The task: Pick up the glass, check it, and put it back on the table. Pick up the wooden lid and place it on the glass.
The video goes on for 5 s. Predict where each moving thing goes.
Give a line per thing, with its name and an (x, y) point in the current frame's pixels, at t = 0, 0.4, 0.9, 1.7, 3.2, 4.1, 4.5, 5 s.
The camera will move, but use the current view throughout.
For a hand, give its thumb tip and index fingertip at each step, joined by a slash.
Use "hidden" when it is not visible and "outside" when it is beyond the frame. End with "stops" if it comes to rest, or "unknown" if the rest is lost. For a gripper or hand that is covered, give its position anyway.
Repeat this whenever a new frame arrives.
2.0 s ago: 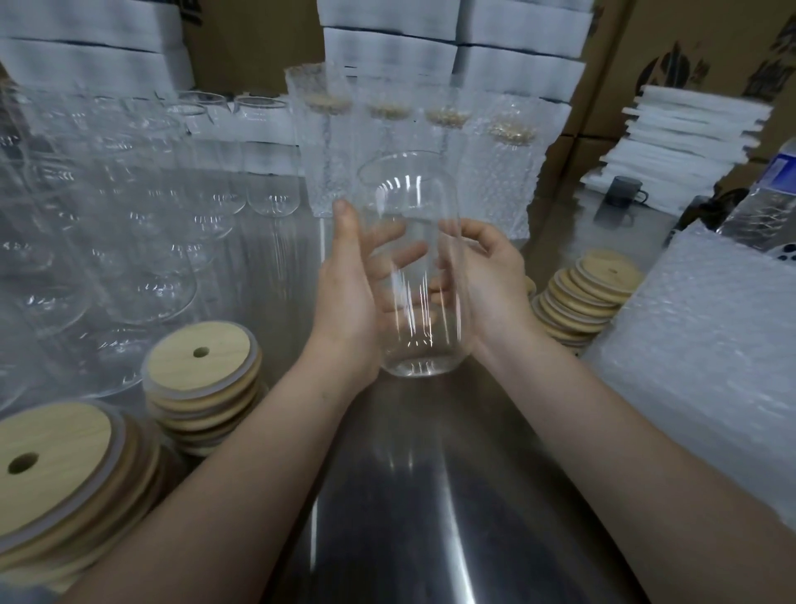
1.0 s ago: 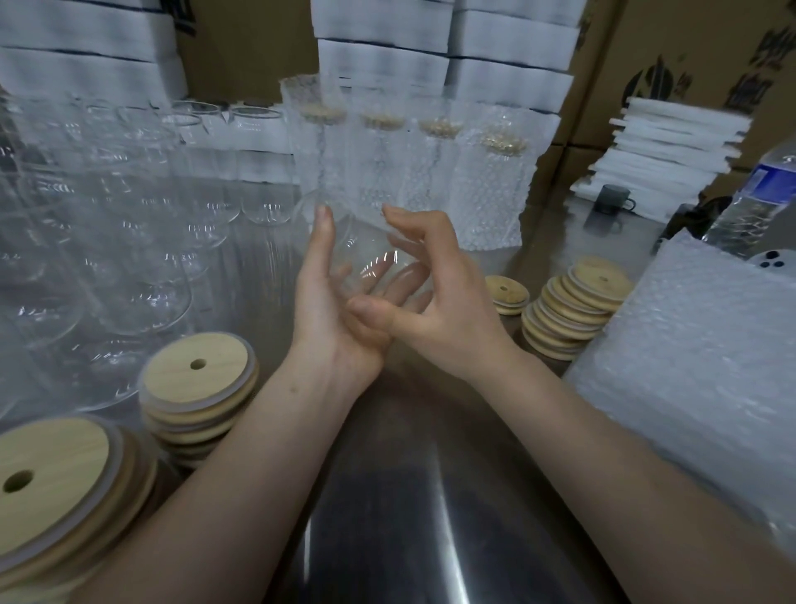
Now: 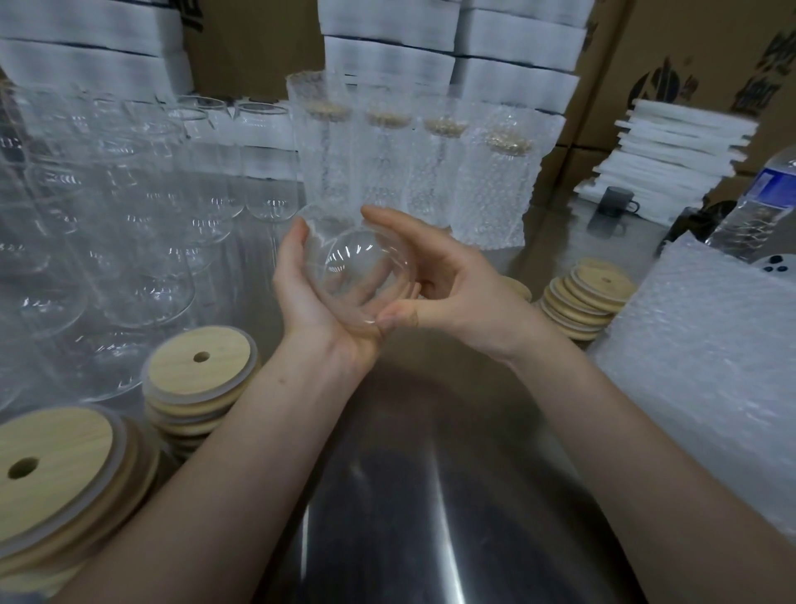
clear drinking glass: (354, 264) (374, 268) (380, 269) (387, 266) (325, 236) stops
round wooden lid: (517, 289) (517, 289) (517, 289) (517, 289) (458, 268) (454, 265) (447, 246) (463, 246)
left hand: (319, 210)/(373, 238) (334, 215)/(406, 236) (338, 212)/(408, 232) (337, 210)/(418, 226) (373, 249)/(275, 202) (462, 294)/(434, 216) (447, 284)/(471, 239) (460, 273)/(449, 250)
right hand: (374, 324)/(365, 218) (358, 335)/(380, 219) (351, 332)/(393, 221) (399, 237)/(396, 210) (440, 259)/(439, 255) (450, 225)/(406, 235) (450, 227)/(415, 243) (473, 217)/(432, 229)

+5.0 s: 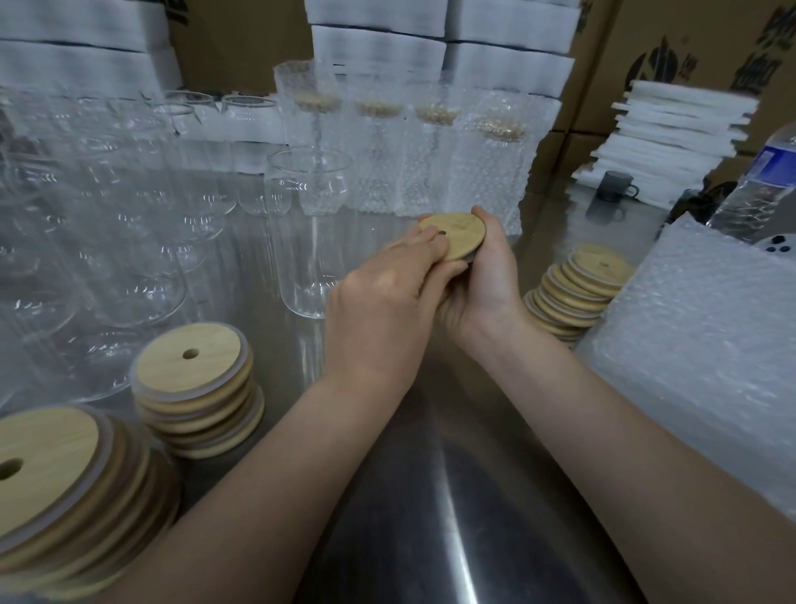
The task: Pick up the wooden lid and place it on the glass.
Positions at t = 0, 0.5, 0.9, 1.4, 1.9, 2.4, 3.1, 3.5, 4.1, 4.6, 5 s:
clear drinking glass: (312, 234) (312, 234) (312, 234) (312, 234) (312, 234) (312, 234) (317, 229) (374, 235) (387, 242) (388, 242) (370, 226)
round wooden lid: (451, 235) (446, 233) (423, 233) (424, 242) (413, 232) (420, 260) (448, 233) (465, 185) (442, 195) (437, 197) (417, 184)
left hand: (451, 262)/(439, 240) (428, 245)/(447, 216) (383, 220)/(400, 193) (387, 229)/(409, 208) (366, 215)/(387, 191) (379, 216)/(384, 180) (364, 258)/(269, 219) (374, 284)/(331, 191) (377, 296)/(356, 198) (364, 297)/(357, 196) (386, 279)/(332, 192)
right hand: (464, 206)/(422, 220) (459, 185)/(413, 258) (395, 235)/(413, 202) (441, 199)/(415, 223) (387, 253)/(402, 197) (429, 203)/(412, 239) (469, 214)/(441, 199) (453, 182)/(479, 138) (439, 206)/(441, 161) (437, 204)/(433, 155) (458, 181)/(462, 134)

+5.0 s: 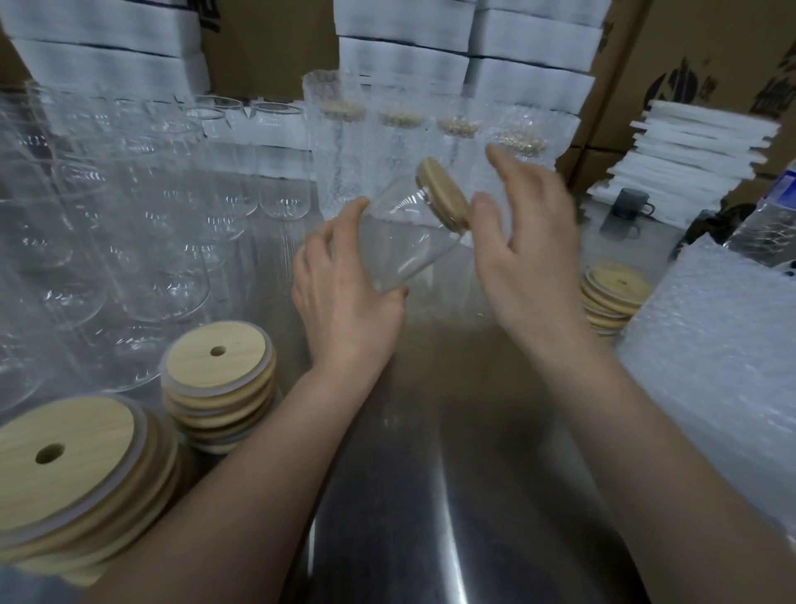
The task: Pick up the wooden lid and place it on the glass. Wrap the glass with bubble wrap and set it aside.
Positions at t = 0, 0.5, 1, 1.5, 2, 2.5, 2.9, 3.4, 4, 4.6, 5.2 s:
clear drinking glass: (396, 234) (323, 231) (315, 236) (315, 236) (315, 236) (315, 236) (315, 236) (315, 236) (335, 153) (434, 206) (450, 228)
round wooden lid: (443, 194) (323, 162) (314, 161) (314, 161) (314, 161) (314, 161) (314, 161) (314, 161) (436, 77) (519, 136) (509, 137)
bubble wrap bag: (719, 351) (674, 358) (655, 312) (525, 236) (432, 251) (396, 259) (416, 267) (410, 301) (384, 267) (419, 276) (413, 272)
left hand: (405, 286)/(358, 199) (370, 256)/(280, 219) (367, 256)/(254, 192) (529, 294)/(467, 207) (425, 289)/(445, 274) (417, 290)/(416, 287) (399, 305)/(400, 256) (386, 302)/(401, 308) (402, 288)/(389, 304) (381, 252)/(383, 276) (372, 227)/(386, 258)
right hand: (484, 193)/(489, 148) (667, 274)/(673, 250) (684, 244)/(690, 181) (580, 191)/(561, 146) (476, 216)/(481, 188) (406, 280)/(396, 241) (468, 238)/(442, 211) (294, 188)/(351, 103) (358, 125)/(428, 82) (484, 157)/(501, 144) (454, 190)/(518, 130)

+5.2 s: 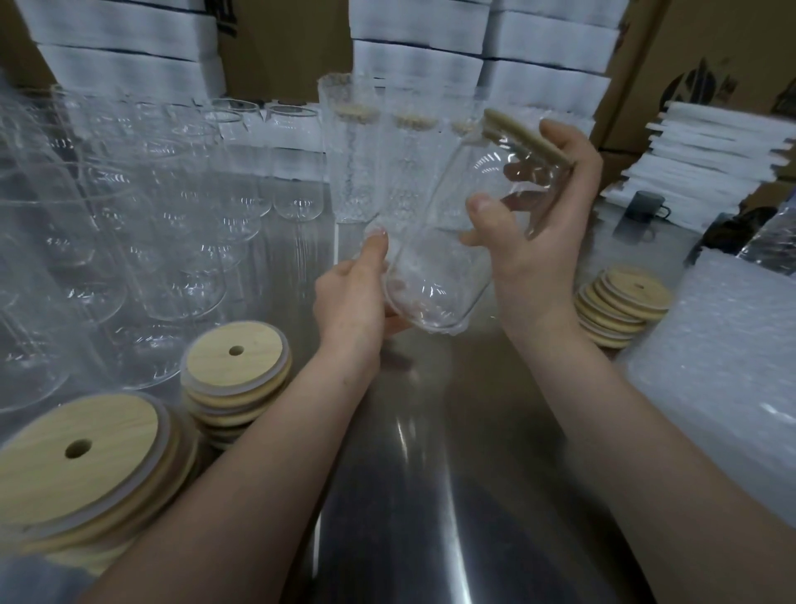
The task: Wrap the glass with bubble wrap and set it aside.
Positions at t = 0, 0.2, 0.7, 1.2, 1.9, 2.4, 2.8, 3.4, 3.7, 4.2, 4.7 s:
clear drinking glass: (466, 230) (465, 223) (470, 211) (466, 220) (479, 206) (460, 211) (440, 238) (432, 250) (419, 248) (432, 259) (429, 268)
round wooden lid: (527, 139) (516, 143) (545, 141) (529, 149) (544, 130) (502, 144) (456, 172) (447, 182) (427, 179) (441, 188) (440, 194)
bubble wrap bag: (429, 274) (424, 267) (435, 249) (438, 257) (446, 242) (433, 234) (430, 238) (435, 232) (425, 230) (434, 237) (434, 241)
left hand: (386, 229)/(399, 260) (394, 227)/(386, 244) (422, 281)/(411, 265) (474, 290)/(410, 225) (488, 309)/(378, 192) (488, 285)/(418, 217) (476, 271)/(426, 216) (470, 267)/(408, 206) (457, 261)/(400, 219) (403, 192)/(407, 187) (378, 160)/(375, 152)
right hand: (471, 192)/(535, 132) (453, 202)/(531, 138) (483, 181)/(566, 134) (469, 191)/(538, 145) (483, 177)/(558, 127) (451, 190)/(515, 134) (421, 223)/(461, 174) (533, 170)/(515, 137) (500, 219)/(513, 158) (485, 187)/(479, 183) (500, 174)/(510, 161)

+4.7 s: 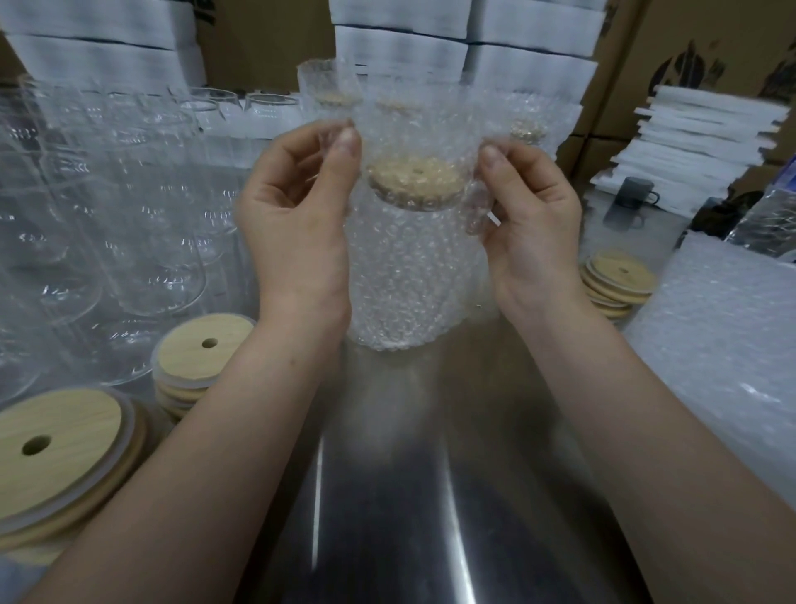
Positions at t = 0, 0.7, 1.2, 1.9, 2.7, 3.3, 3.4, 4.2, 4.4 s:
clear drinking glass: (408, 255) (408, 255) (414, 259) (414, 248) (415, 244) (414, 223) (417, 216) (425, 172) (421, 173)
round wooden lid: (418, 179) (417, 182) (425, 188) (418, 170) (423, 166) (435, 153) (439, 146) (453, 108) (442, 109)
bubble wrap bag: (413, 228) (410, 230) (415, 237) (417, 229) (415, 221) (417, 211) (417, 207) (420, 169) (411, 169)
left hand: (352, 144)/(347, 136) (362, 142)/(348, 166) (335, 189)/(319, 162) (354, 207)/(360, 159) (369, 274)/(365, 189) (424, 279)/(360, 206) (415, 277)/(364, 224) (372, 274)/(378, 260) (365, 277)/(378, 264)
right hand: (480, 158)/(488, 144) (470, 153)/(475, 173) (472, 185)/(502, 201) (477, 199)/(462, 177) (356, 205)/(446, 165) (379, 175)/(447, 158) (383, 164)/(452, 152) (405, 112)/(483, 116) (399, 118)/(467, 119)

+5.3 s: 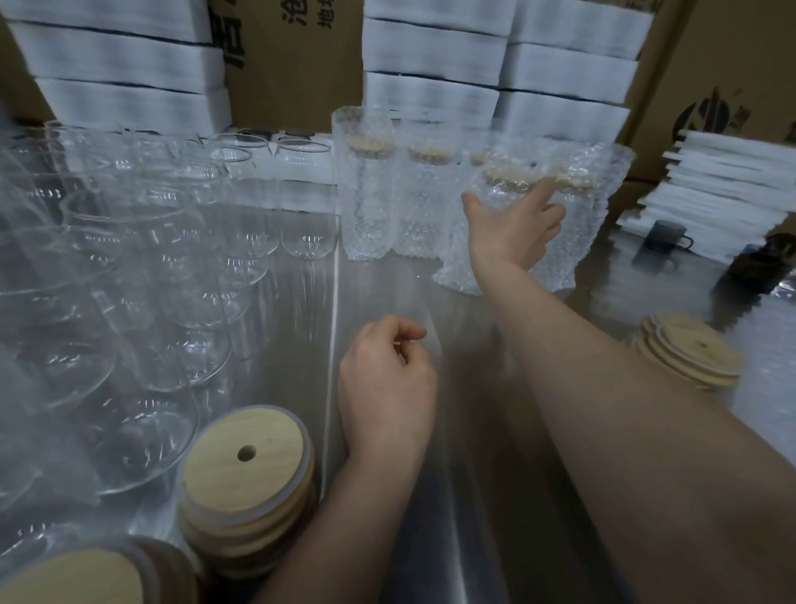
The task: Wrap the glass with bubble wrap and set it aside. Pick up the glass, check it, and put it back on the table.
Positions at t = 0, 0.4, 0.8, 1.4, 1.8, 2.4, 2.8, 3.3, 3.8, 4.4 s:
clear drinking glass: (307, 199) (307, 199) (302, 195) (306, 201) (369, 231) (433, 271) (454, 290) (442, 307) (448, 304) (465, 312)
left hand: (403, 345)/(423, 331) (404, 342)/(423, 327) (398, 339)/(412, 352) (384, 339)/(396, 326) (418, 323)/(324, 265) (491, 326)/(386, 245) (457, 317)/(415, 266) (497, 300)/(415, 271) (464, 297)/(432, 277) (429, 302)/(424, 263)
right hand: (466, 190)/(545, 180) (459, 193)/(563, 149) (299, 183)/(302, 124) (305, 196)/(319, 169) (367, 180)/(389, 163) (485, 279)/(474, 263) (485, 285)/(447, 285) (475, 285)/(457, 291) (503, 278)/(469, 275) (510, 272)/(447, 286)

